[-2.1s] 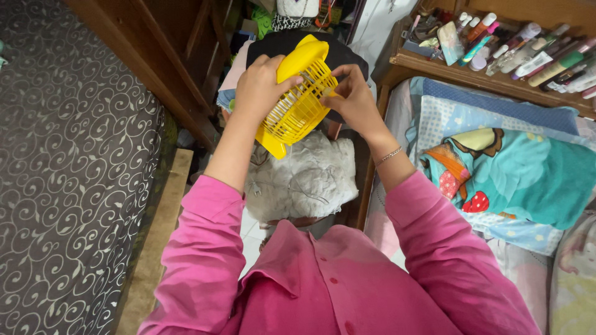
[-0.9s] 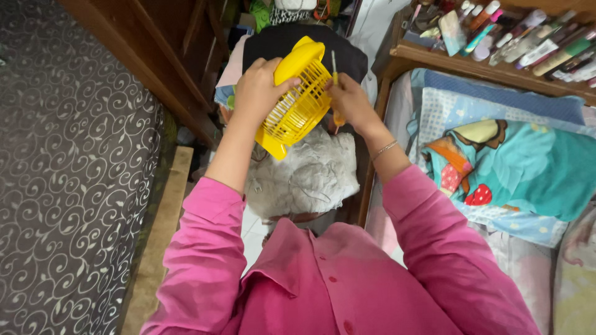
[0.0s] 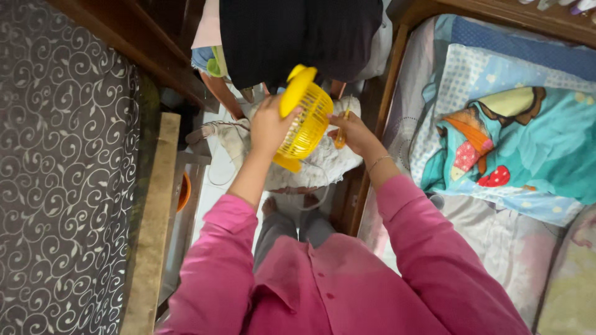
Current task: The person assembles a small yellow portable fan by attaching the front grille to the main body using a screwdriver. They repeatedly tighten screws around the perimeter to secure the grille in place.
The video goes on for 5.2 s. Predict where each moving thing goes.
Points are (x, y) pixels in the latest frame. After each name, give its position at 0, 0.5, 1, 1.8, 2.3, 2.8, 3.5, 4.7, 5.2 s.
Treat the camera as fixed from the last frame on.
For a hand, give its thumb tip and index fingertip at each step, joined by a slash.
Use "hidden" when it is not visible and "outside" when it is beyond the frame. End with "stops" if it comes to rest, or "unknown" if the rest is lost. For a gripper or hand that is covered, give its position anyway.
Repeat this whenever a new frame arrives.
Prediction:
small yellow portable fan: (302, 121) (311, 138) (309, 142) (306, 136) (305, 128) (320, 122) (313, 128) (324, 119) (311, 91)
yellow-handled screwdriver: (343, 128) (319, 113) (340, 129) (333, 115) (337, 100) (360, 128) (367, 126) (357, 33) outside
left hand: (301, 108)/(288, 93) (282, 133)/(282, 137) (276, 139)/(278, 141) (272, 141)/(284, 138) (270, 135)/(280, 135) (298, 111)/(290, 108) (319, 130)/(314, 110) (297, 77)/(295, 76) (291, 30)/(273, 44)
right hand: (329, 115)/(331, 117) (309, 126)/(316, 116) (324, 123)/(336, 125) (313, 118)/(335, 117) (319, 109)/(338, 107) (362, 105)/(356, 122) (356, 121)/(360, 121) (340, 84)/(357, 49) outside

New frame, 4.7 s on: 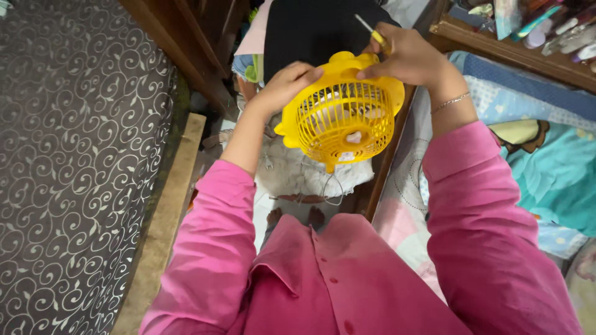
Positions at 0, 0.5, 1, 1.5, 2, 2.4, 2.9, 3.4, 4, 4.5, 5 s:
small yellow portable fan: (341, 112) (332, 86) (325, 72) (326, 77) (327, 91) (324, 96) (324, 93) (324, 89) (328, 83) (329, 82) (319, 85)
yellow-handled screwdriver: (376, 35) outside (361, 30) (372, 50) (357, 59) (358, 67) (354, 63) (369, 73) (364, 63) (357, 54) (336, 54)
left hand: (321, 72)/(318, 76) (321, 30)/(303, 44) (316, 10)/(291, 30) (337, 26)/(299, 37) (342, 44)/(308, 54) (344, 50)/(308, 56) (338, 44)/(303, 55) (338, 43)/(303, 51) (337, 33)/(302, 44) (334, 39)/(301, 49) (313, 44)/(288, 57)
right hand: (359, 77)/(375, 50) (376, 6)/(381, 6) (356, 42)/(355, 32) (369, 31)/(354, 45) (358, 62)/(353, 56) (358, 62)/(364, 58) (355, 70)/(358, 47) (369, 57)/(370, 46) (364, 52)/(374, 37) (362, 53)/(373, 40) (344, 54)/(350, 36)

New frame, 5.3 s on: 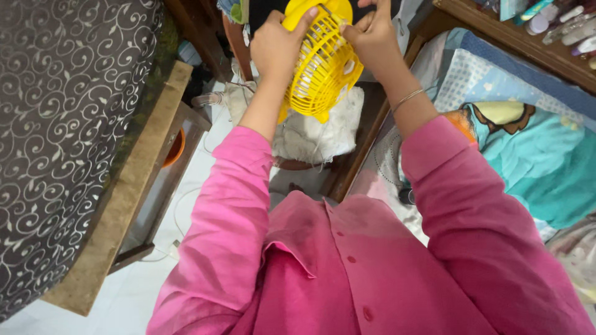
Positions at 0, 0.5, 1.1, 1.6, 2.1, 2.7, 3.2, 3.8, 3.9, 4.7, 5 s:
small yellow portable fan: (319, 60) (318, 61) (319, 63) (321, 66) (322, 71) (324, 75) (324, 73) (321, 77) stops
yellow-handled screwdriver: (339, 26) (339, 33) (346, 36) (354, 48) (356, 52) (356, 46) (360, 46) (357, 52) (357, 50) (350, 48) (349, 53)
left hand: (316, 11)/(285, 23) (314, 16)/(283, 29) (323, 18)/(290, 29) (325, 21)/(293, 29) (329, 23)/(299, 32) (332, 25)/(300, 35) (335, 24)/(302, 35) (332, 29)/(300, 36) stops
right hand: (342, 24)/(362, 1) (343, 34)/outside (348, 33)/(358, 6) (353, 35)/(360, 20) (357, 41)/(366, 26) (359, 50)/(377, 27) (359, 52)/(380, 29) (366, 40)/(372, 33) (366, 47)/(372, 32) (356, 50)/(366, 42) (352, 53)/(368, 38)

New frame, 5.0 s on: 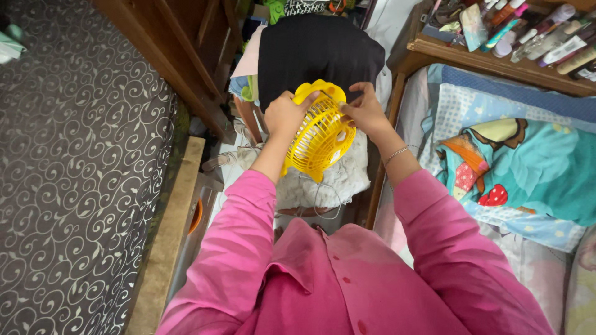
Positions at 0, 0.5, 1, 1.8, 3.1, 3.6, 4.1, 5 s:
small yellow portable fan: (319, 130) (315, 128) (319, 128) (316, 133) (300, 152) (298, 155) (304, 155) (312, 126)
yellow-handled screwdriver: (339, 105) (341, 104) (354, 90) (337, 95) hidden hidden (336, 144) (341, 111)
left hand: (320, 93)/(295, 104) (318, 91)/(293, 103) (319, 92)/(295, 102) (316, 103)/(294, 111) (287, 137)/(283, 151) (284, 138)/(282, 150) (318, 135)/(306, 123) (306, 94)/(292, 92)
right hand: (342, 106)/(352, 91) (339, 108)/(346, 90) (340, 102)/(351, 99) (327, 106)/(331, 106) (302, 140)/(317, 133) (303, 144)/(319, 137) (329, 141)/(325, 145) (335, 110)/(333, 108)

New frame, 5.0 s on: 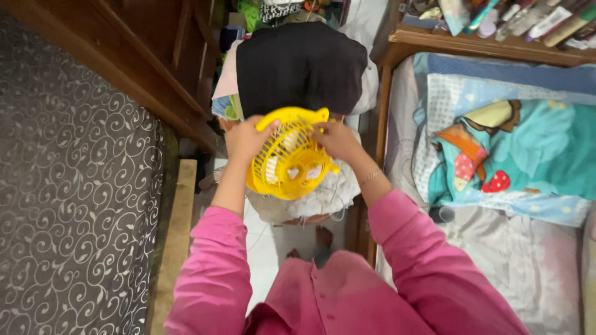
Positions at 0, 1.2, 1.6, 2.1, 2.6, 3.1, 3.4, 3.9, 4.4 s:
small yellow portable fan: (291, 154) (294, 141) (293, 142) (290, 147) (290, 146) (288, 147) (295, 161) (288, 172) (287, 173)
yellow-handled screwdriver: (319, 133) (322, 119) (320, 120) (320, 127) (317, 121) (318, 108) (320, 115) (321, 162) (325, 170)
left hand: (278, 122)/(265, 118) (288, 108)/(270, 102) (290, 109)/(271, 102) (288, 116)/(270, 108) (287, 115)/(267, 110) (284, 117)/(264, 111) (295, 137)/(277, 129) (303, 174)/(292, 159) (310, 181)/(300, 163)
right hand: (312, 134)/(312, 130) (319, 120)/(315, 107) (317, 112)/(321, 105) (322, 116)/(323, 110) (321, 122)/(326, 106) (322, 117)/(323, 110) (310, 126)/(312, 125) (312, 165)/(309, 163) (317, 172)/(313, 172)

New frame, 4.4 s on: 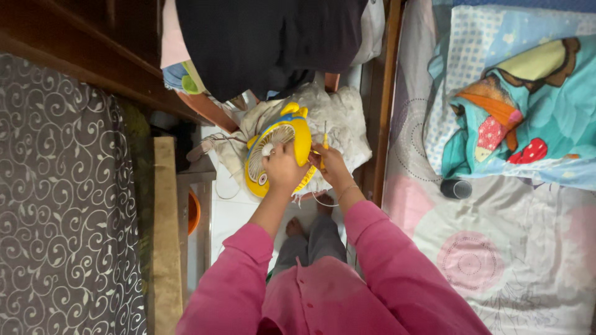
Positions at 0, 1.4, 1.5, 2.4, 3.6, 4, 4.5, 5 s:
small yellow portable fan: (278, 154) (281, 150) (282, 151) (282, 152) (288, 139) (287, 141) (274, 139) (268, 138)
yellow-handled screwdriver: (325, 143) (321, 144) (322, 145) (321, 145) hidden hidden (313, 171) (325, 157)
left hand: (308, 164)/(292, 143) (307, 139)/(288, 143) (306, 139)/(286, 143) (305, 138)/(287, 138) (287, 121)/(272, 128) (287, 131)/(276, 130) (263, 141)/(252, 125) (237, 131)/(231, 119)
right hand: (315, 146)/(311, 146) (303, 166)/(307, 156) (300, 164)/(304, 155) (303, 162)/(308, 156) (289, 157)/(303, 139) (294, 159)/(307, 139) (291, 133)/(302, 124) (315, 171)/(325, 159)

